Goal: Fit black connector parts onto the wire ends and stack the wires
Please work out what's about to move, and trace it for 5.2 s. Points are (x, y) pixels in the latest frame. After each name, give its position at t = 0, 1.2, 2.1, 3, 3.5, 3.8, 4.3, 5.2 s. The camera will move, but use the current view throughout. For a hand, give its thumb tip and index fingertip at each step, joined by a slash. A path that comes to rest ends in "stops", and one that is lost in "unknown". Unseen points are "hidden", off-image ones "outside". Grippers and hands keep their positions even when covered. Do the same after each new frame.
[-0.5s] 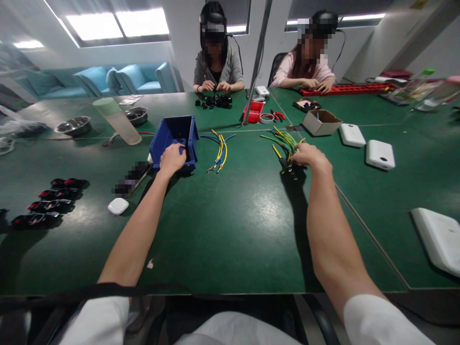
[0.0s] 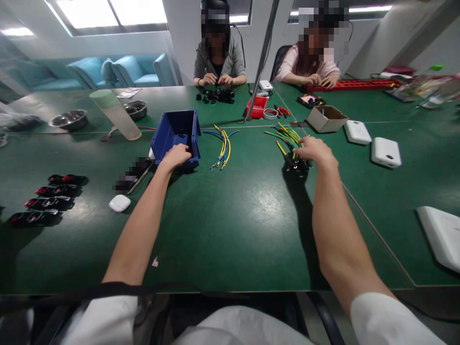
long blue wire: (219, 138) (219, 138) (220, 141) (222, 131) (231, 127) (241, 109) (248, 143) (250, 132)
left hand: (188, 158)/(191, 156) (189, 154)/(192, 151) (187, 151)/(189, 147) (186, 152)/(189, 147) (186, 152)/(189, 147) (186, 152)/(189, 146) (187, 153)/(189, 148) (186, 148)/(186, 144)

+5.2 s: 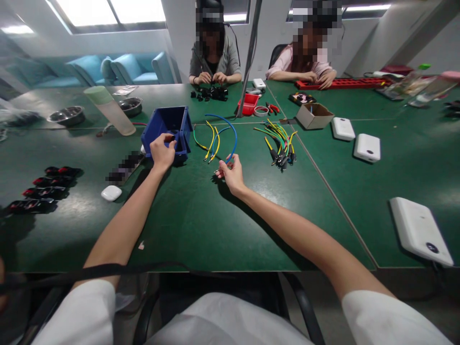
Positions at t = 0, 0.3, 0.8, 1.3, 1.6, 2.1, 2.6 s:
small black connector sleeve: (171, 142) (172, 147) (184, 159) (198, 168) (204, 172) stops
left hand: (174, 142)/(174, 138) (177, 148)/(176, 144) (189, 162)/(190, 157) (201, 170)/(204, 167) (206, 175)/(209, 170) (207, 177)/(211, 171) (205, 175)/(207, 172)

